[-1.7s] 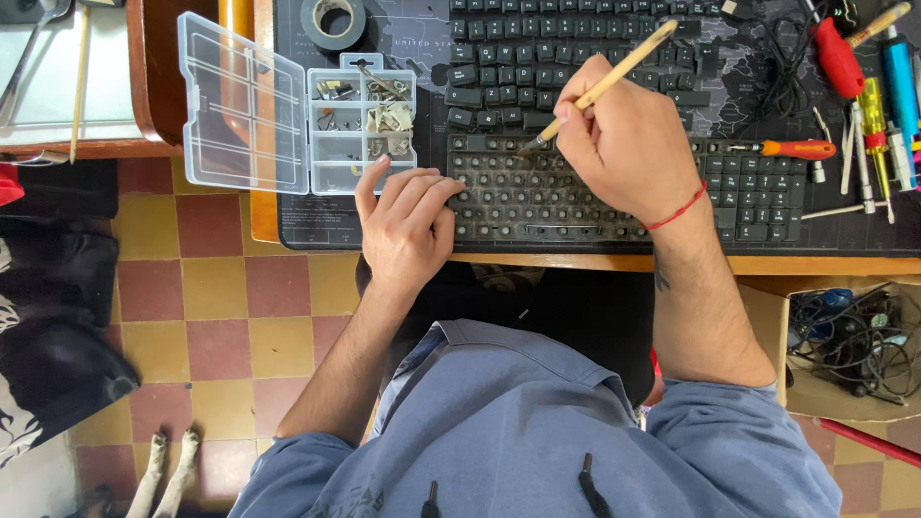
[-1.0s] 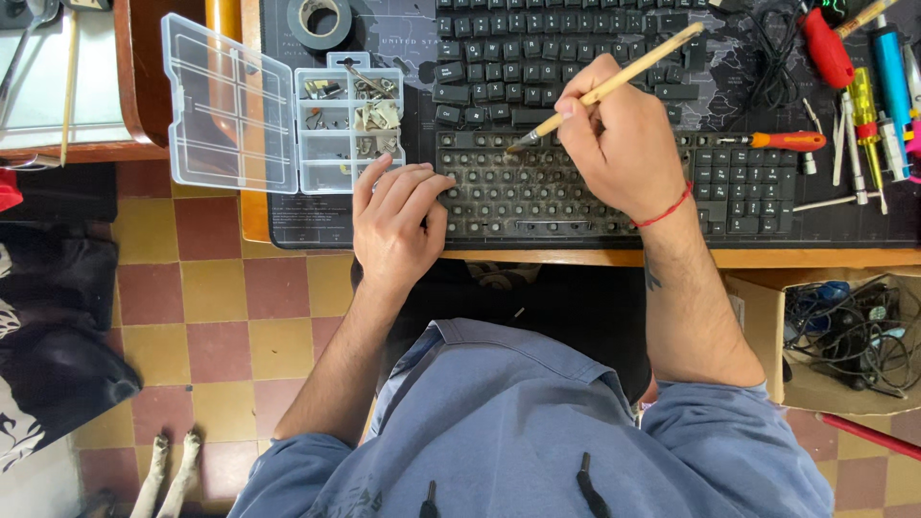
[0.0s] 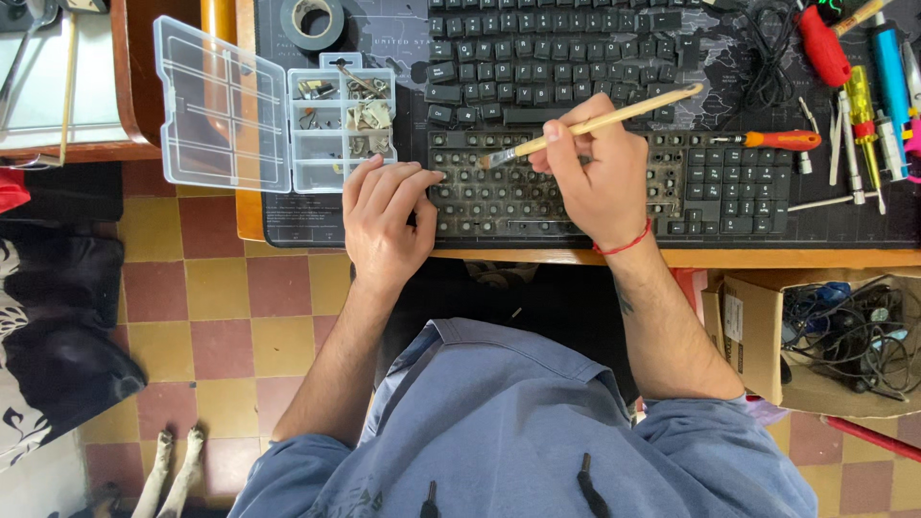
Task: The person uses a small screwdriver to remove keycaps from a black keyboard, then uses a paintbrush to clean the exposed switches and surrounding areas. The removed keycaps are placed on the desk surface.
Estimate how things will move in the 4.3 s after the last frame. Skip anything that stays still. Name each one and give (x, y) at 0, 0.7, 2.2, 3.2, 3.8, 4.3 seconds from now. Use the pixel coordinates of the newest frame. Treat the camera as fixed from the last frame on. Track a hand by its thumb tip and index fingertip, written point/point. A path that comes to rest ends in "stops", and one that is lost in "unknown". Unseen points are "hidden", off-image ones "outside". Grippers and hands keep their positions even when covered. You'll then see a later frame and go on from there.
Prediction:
wooden-handled paintbrush: (590, 125) (643, 129) (678, 171) (711, 195) (710, 197) (644, 164)
left hand: (412, 189)/(437, 177) (427, 180)/(440, 174) (492, 228)/(545, 231) (533, 263)/(528, 265) (528, 264)/(527, 262) (421, 189)/(441, 178)
right hand: (553, 124)/(557, 140) (631, 114)/(617, 138) (649, 167)/(635, 179) (690, 188)/(668, 195) (688, 191)/(667, 197) (616, 160)/(603, 160)

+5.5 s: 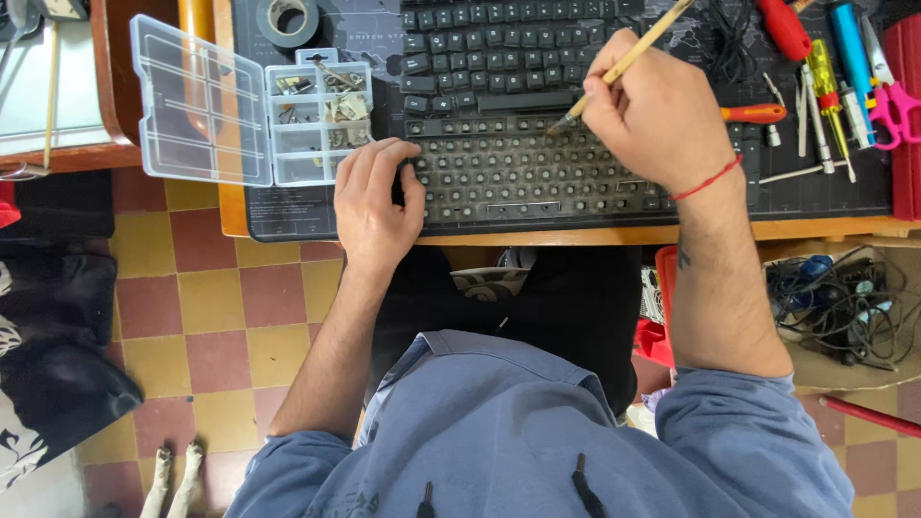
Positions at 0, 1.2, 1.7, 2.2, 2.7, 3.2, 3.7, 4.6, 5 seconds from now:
wooden-handled paintbrush: (619, 68) (736, 69) (748, 92) (726, 108) (670, 115) (607, 117) (570, 127) (473, 123) (492, 108)
left hand: (403, 167)/(415, 151) (419, 166)/(427, 155) (419, 166)/(427, 155) (419, 166)/(425, 154) (415, 167)/(421, 154) (389, 172)/(409, 156) (375, 175)/(400, 154) (363, 177)/(384, 151) (366, 176)/(385, 152)
right hand: (594, 83)/(603, 85) (706, 85)/(715, 85) (717, 91)/(732, 107) (690, 97)/(693, 125) (631, 104)/(636, 133) (567, 108)/(578, 135) (532, 117)/(540, 141) (436, 123)/(460, 143) (453, 111)/(469, 128)

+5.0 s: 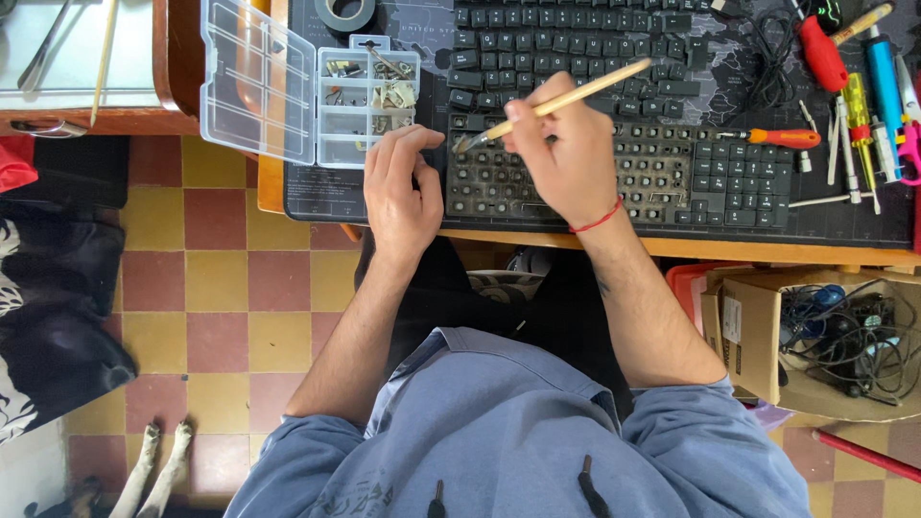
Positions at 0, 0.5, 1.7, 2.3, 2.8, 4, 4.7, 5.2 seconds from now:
wooden-handled paintbrush: (553, 105) (653, 142) (708, 197) (723, 193) (715, 191) (565, 102) (525, 109) (580, 97)
left hand: (414, 163)/(437, 140) (439, 159)/(461, 147) (543, 246)/(541, 247) (540, 265)/(546, 257) (520, 235)/(536, 232) (425, 158)/(440, 145) (431, 159)/(446, 150) (448, 161)/(465, 146)
right hand: (514, 105)/(526, 123) (634, 131)/(621, 149) (681, 189)/(667, 198) (696, 186)/(683, 192) (688, 182)/(675, 188) (534, 102)/(528, 108) (501, 114)/(505, 127) (558, 108)/(561, 119)

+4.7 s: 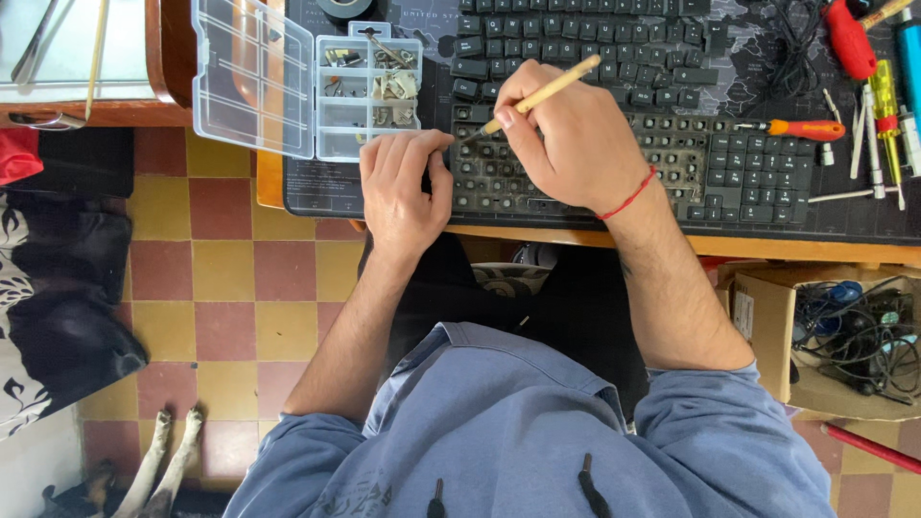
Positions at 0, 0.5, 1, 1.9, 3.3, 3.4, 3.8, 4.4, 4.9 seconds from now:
wooden-handled paintbrush: (531, 101) (589, 88) (656, 93) (754, 97) (784, 122) (783, 124) (773, 119) (817, 110) (812, 131)
left hand: (432, 154)/(448, 144) (450, 156)/(468, 140) (468, 158)/(482, 146) (514, 162)/(526, 151) stops
right hand: (505, 107)/(509, 120) (566, 100)/(568, 111) (633, 107)/(632, 114) (730, 106)/(733, 113) (747, 117)/(767, 135) (746, 114)/(767, 130) (744, 105)/(765, 141) (797, 92)/(800, 113) (783, 123)/(772, 136)

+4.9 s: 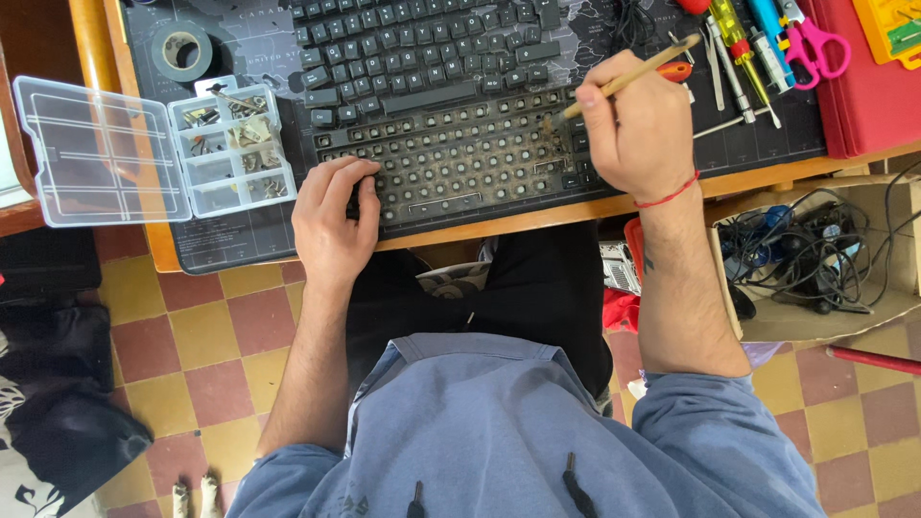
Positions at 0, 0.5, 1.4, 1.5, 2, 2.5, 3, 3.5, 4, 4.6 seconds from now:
wooden-handled paintbrush: (619, 82) (598, 97) (556, 112) (549, 115) (515, 126) (480, 134) (444, 139) (401, 145) (375, 144) (459, 136)
left hand: (365, 176)/(374, 167) (365, 176)/(374, 167) (358, 178)/(368, 168) (357, 178)/(366, 168) (355, 179)/(364, 170) (323, 176)/(340, 162) (296, 184)/(313, 169) (277, 190)/(293, 166) (272, 193)/(287, 163) (286, 197)/(301, 179)
right hand: (587, 82)/(591, 95) (554, 99)/(574, 115) (513, 104)/(534, 125) (507, 106)/(528, 131) (470, 119)/(493, 141) (433, 129)/(459, 150) (396, 134)/(424, 155) (349, 146)/(375, 162) (327, 149)/(349, 162) (428, 134)/(423, 145)

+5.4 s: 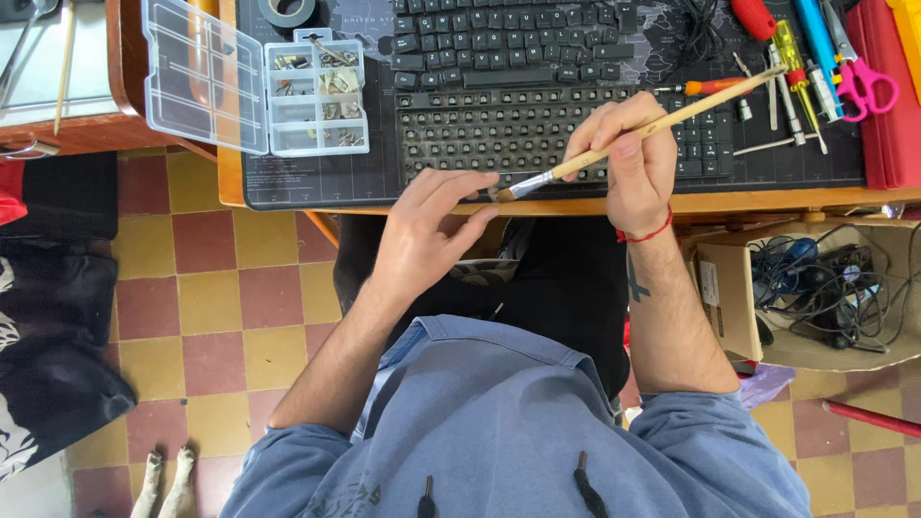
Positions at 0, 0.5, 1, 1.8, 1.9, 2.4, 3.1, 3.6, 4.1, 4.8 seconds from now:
wooden-handled paintbrush: (640, 132) (640, 137) (631, 129) (648, 125) (648, 124) (623, 132) (551, 115) (492, 75) (488, 98) (495, 99)
left hand: (494, 209)/(494, 177) (501, 213)/(507, 195) (488, 208)/(491, 198) (483, 220)/(496, 210) (481, 221)/(495, 211) (488, 205)/(485, 188) (367, 130)/(377, 113) (343, 141)/(367, 166) (341, 128)/(379, 153) (339, 127)/(378, 150)
right hand: (624, 137)/(599, 138) (620, 144)/(595, 148) (591, 149)/(579, 145) (613, 139)/(598, 138) (612, 139)/(599, 138) (585, 145)/(571, 144) (521, 120)/(516, 111) (457, 91)/(463, 92) (448, 104)/(454, 107) (447, 109)/(455, 110)

